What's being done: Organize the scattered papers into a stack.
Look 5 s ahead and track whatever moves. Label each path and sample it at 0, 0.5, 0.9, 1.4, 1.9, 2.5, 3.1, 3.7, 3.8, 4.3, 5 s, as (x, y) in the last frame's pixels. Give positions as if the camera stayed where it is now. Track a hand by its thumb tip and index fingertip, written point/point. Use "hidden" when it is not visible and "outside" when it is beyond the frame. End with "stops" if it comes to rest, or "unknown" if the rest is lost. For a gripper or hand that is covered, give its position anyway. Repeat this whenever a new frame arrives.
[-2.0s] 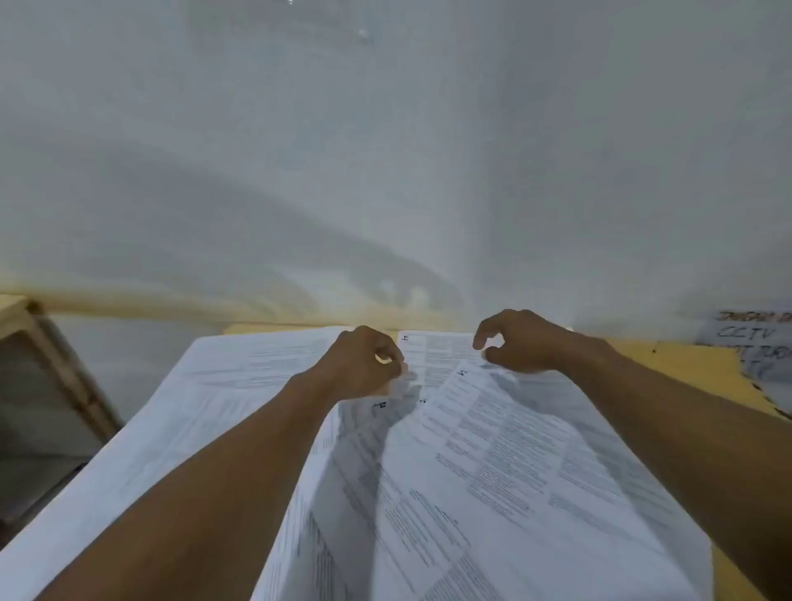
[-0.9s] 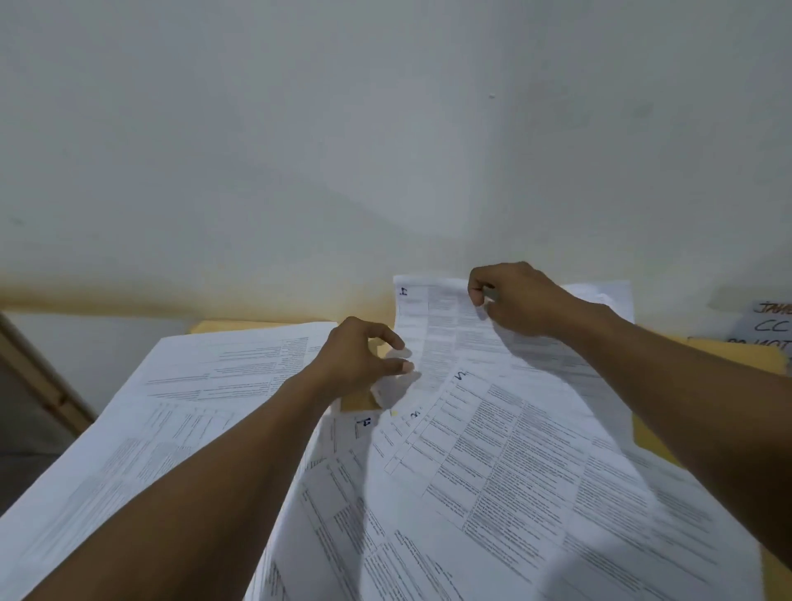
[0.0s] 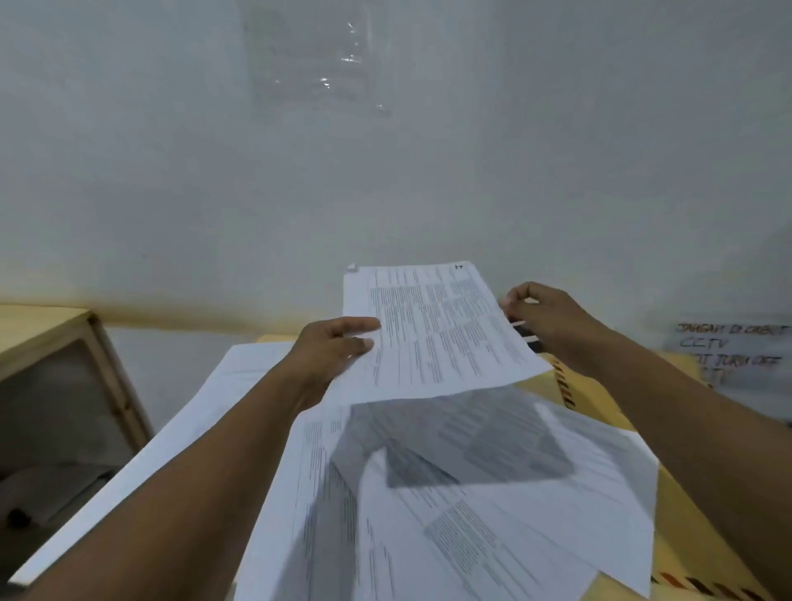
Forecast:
printed paper sheet: (427, 328) (424, 384) (438, 386) (429, 349) (363, 386) (367, 396) (382, 353) (296, 421) (297, 432) (309, 440) (290, 393)
printed paper sheet: (532, 471) (537, 478) (546, 450) (454, 446) hidden hidden hidden hidden hidden hidden hidden
printed paper sheet: (458, 533) (458, 533) (458, 533) (458, 533) (458, 533) (483, 528) (375, 439) hidden hidden hidden hidden
printed paper sheet: (316, 520) (316, 520) (316, 520) (316, 520) (316, 520) (316, 520) (316, 520) (316, 520) (415, 535) (443, 531) (413, 480)
left hand: (369, 345)/(378, 329) (373, 394)/(381, 375) (388, 381)/(392, 366) (380, 346)/(370, 329) (326, 377)/(330, 359) (321, 386)/(329, 366) (343, 352)/(336, 329) (249, 409)/(256, 386) (243, 418)/(250, 396) (258, 416)/(267, 395) (240, 371)/(235, 344)
right hand: (499, 303)/(507, 312) (524, 433)/(533, 408) (504, 338)/(504, 337) (458, 293)/(473, 278) (458, 399)/(468, 376) (466, 427)/(471, 400) (430, 277)/(442, 282) (396, 402)/(407, 378) (385, 435)/(401, 394) (402, 402)/(397, 373) (338, 336)/(339, 324)

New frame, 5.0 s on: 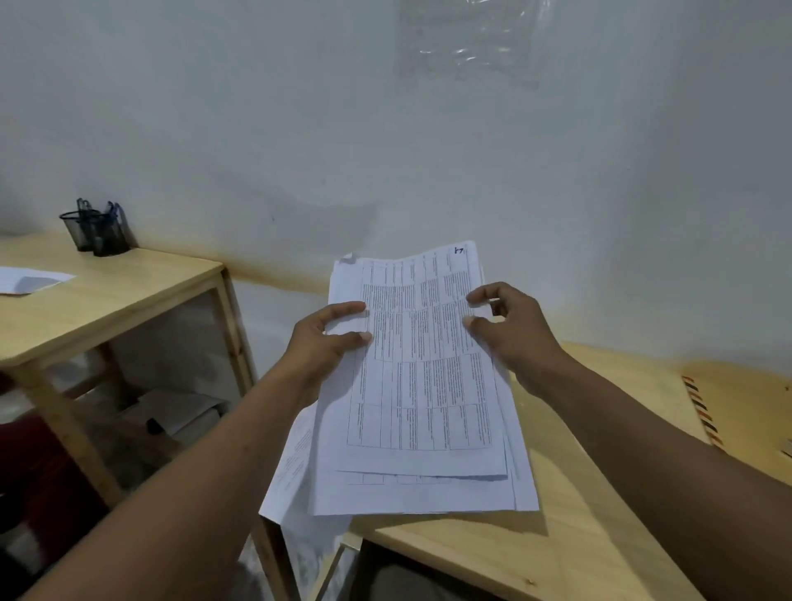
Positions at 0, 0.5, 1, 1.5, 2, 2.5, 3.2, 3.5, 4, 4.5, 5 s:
printed paper sheet: (415, 362) (329, 372) (321, 396) (334, 403) (374, 380) (397, 346) (360, 357) (370, 367) (411, 405) (427, 402) (447, 408)
printed paper sheet: (291, 471) (291, 471) (359, 417) (365, 411) (379, 432) hidden hidden hidden hidden hidden hidden
printed paper sheet: (364, 328) (364, 328) (364, 328) (364, 328) hidden hidden (450, 348) (464, 418) (488, 427) (498, 411) hidden
left hand: (370, 334)/(367, 308) (273, 372)/(284, 355) (265, 392)/(277, 374) (277, 395)/(289, 379) (317, 369)/(326, 349) (340, 349)/(343, 333) (308, 358)/(321, 343) (317, 364)/(330, 350) (360, 379)/(376, 368) (366, 375)/(385, 363) (387, 376)/(407, 365)
right hand: (467, 314)/(469, 302) (422, 359)/(426, 341) (401, 406)/(431, 369) (420, 398)/(422, 374) (424, 316)/(432, 315) (438, 298)/(432, 273) (447, 378)/(437, 364) (479, 387)/(479, 371) (487, 361)/(504, 342) (477, 360)/(511, 343) (473, 363)/(504, 343)

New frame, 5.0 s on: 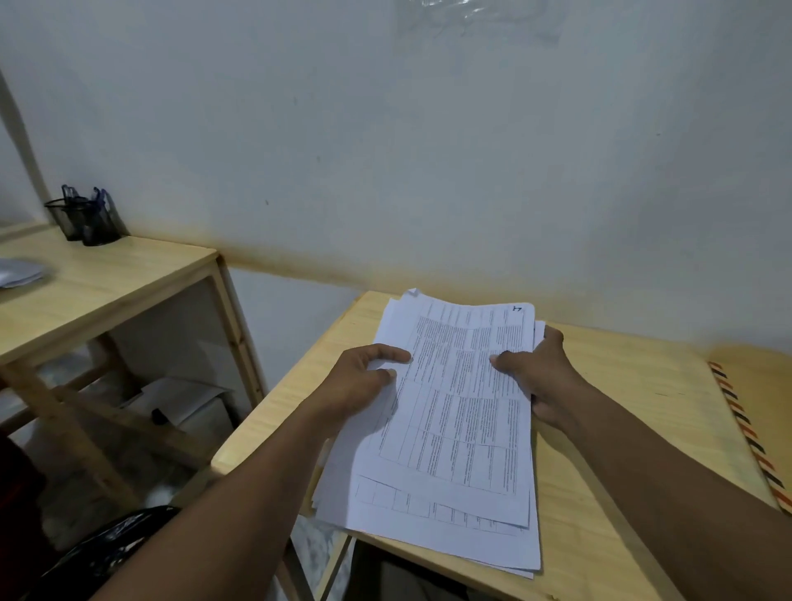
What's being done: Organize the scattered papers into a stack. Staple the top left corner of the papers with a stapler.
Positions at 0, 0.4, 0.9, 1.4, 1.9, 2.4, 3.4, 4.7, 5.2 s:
printed paper sheet: (455, 403) (491, 314) (568, 245) (569, 278) (603, 287) (622, 299) (629, 306) (635, 436) (632, 462)
left hand: (390, 370)/(411, 358) (427, 306)/(440, 290) (494, 235)/(513, 217) (499, 288)/(515, 277) (522, 286)/(548, 274) (546, 302)/(559, 286) (552, 303)/(564, 284) (614, 336)/(612, 293) (611, 344)/(624, 314)
right hand: (483, 354)/(516, 332) (540, 253)/(518, 229) (640, 241)/(612, 228) (611, 302)/(599, 292) (662, 292)/(643, 285) (667, 316)/(658, 303) (684, 340)/(675, 334) (662, 298)/(666, 287) (657, 311)/(646, 298)

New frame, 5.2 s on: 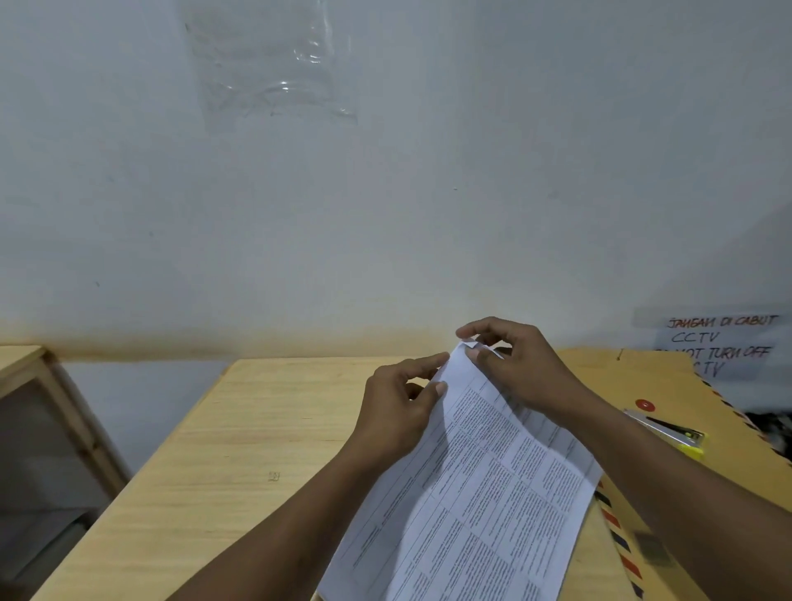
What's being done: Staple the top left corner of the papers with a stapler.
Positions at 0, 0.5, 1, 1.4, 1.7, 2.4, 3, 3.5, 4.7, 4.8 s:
printed paper sheet: (470, 489) (463, 493) (462, 489) (464, 491) (462, 492) (459, 489) (463, 488) (470, 496) (499, 521) (503, 522)
left hand: (440, 381)/(447, 351) (431, 385)/(437, 354) (422, 376)/(424, 350) (426, 368)/(430, 343) (426, 367)/(428, 344) (421, 356)/(422, 340) (422, 365)/(430, 356) (438, 375)/(451, 359) (474, 395)/(490, 383) (476, 397)/(495, 385)
right hand: (469, 344)/(458, 334) (459, 341)/(448, 332) (467, 340)/(458, 343) (465, 340)/(453, 338) (463, 343)/(446, 342) (464, 341)/(448, 340) (467, 343)/(456, 346) (484, 357)/(469, 358) (526, 402)/(507, 393) (529, 404)/(510, 393)

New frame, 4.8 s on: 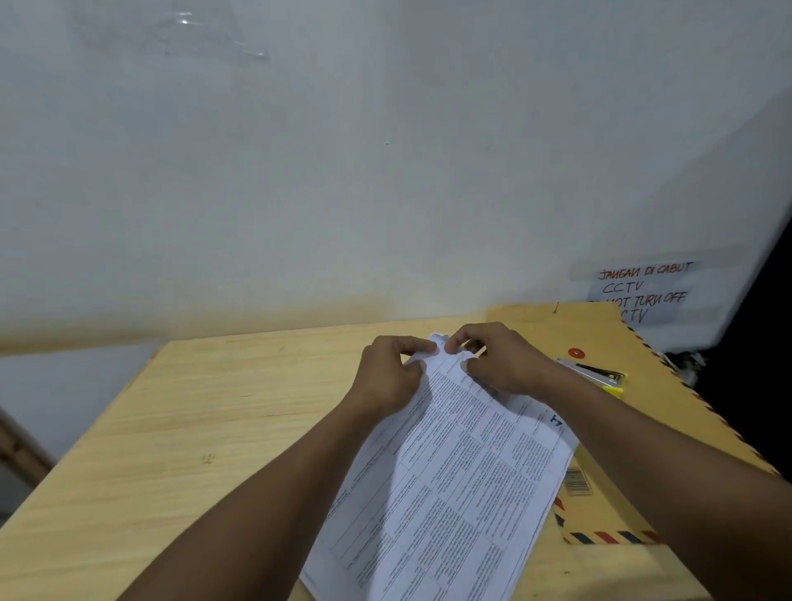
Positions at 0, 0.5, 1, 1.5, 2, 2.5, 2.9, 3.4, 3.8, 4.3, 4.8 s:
printed paper sheet: (443, 475) (461, 480) (463, 464) (458, 452) (444, 451) (438, 457) (396, 445) (375, 431) (376, 428) (381, 434) (381, 434)
metal stapler with yellow tip: (594, 374) (582, 372) (531, 316) (472, 308) (454, 314) (444, 317) (436, 289) (422, 321) (410, 330) (417, 329) (417, 329)
left hand: (415, 359)/(434, 345) (435, 363)/(455, 350) (433, 351)/(452, 338) (423, 345)/(440, 329) (415, 346)/(428, 327) (411, 349)/(423, 332) (335, 364)/(341, 340) (321, 372)/(321, 353) (323, 371)/(323, 357) (336, 365)/(327, 347) (470, 367)/(461, 346)
right hand: (467, 361)/(449, 353) (571, 382)/(570, 365) (526, 309)/(523, 312) (470, 300)/(467, 305) (454, 306)/(452, 309) (440, 307)/(443, 309) (431, 282)/(432, 275) (427, 325)/(416, 322) (416, 328)/(407, 325) (445, 332)/(446, 319) (560, 372)/(566, 358)

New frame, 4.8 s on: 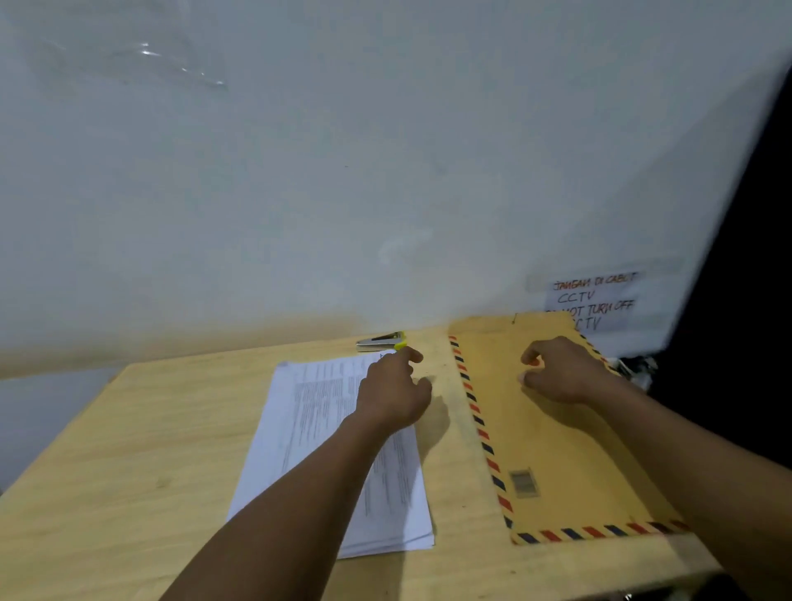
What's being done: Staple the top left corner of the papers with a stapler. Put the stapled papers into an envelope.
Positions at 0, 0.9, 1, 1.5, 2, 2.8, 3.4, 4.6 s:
brown envelope with striped border: (557, 421) (548, 435) (545, 435) (526, 429) (471, 389) (534, 378) (518, 384) (509, 414)
left hand: (428, 378)/(421, 358) (472, 385)/(462, 376) (467, 385)/(458, 375) (437, 374)/(443, 354) (392, 334)/(393, 310) (376, 296)/(377, 301) (413, 397)/(410, 392) (342, 371)/(344, 377)
right hand: (514, 379)/(522, 366) (512, 412)/(564, 377) (512, 412)/(563, 375) (526, 375)/(563, 368) (503, 356)/(525, 355) (510, 282)/(497, 282) (459, 334)/(450, 311) (418, 367)/(411, 356)

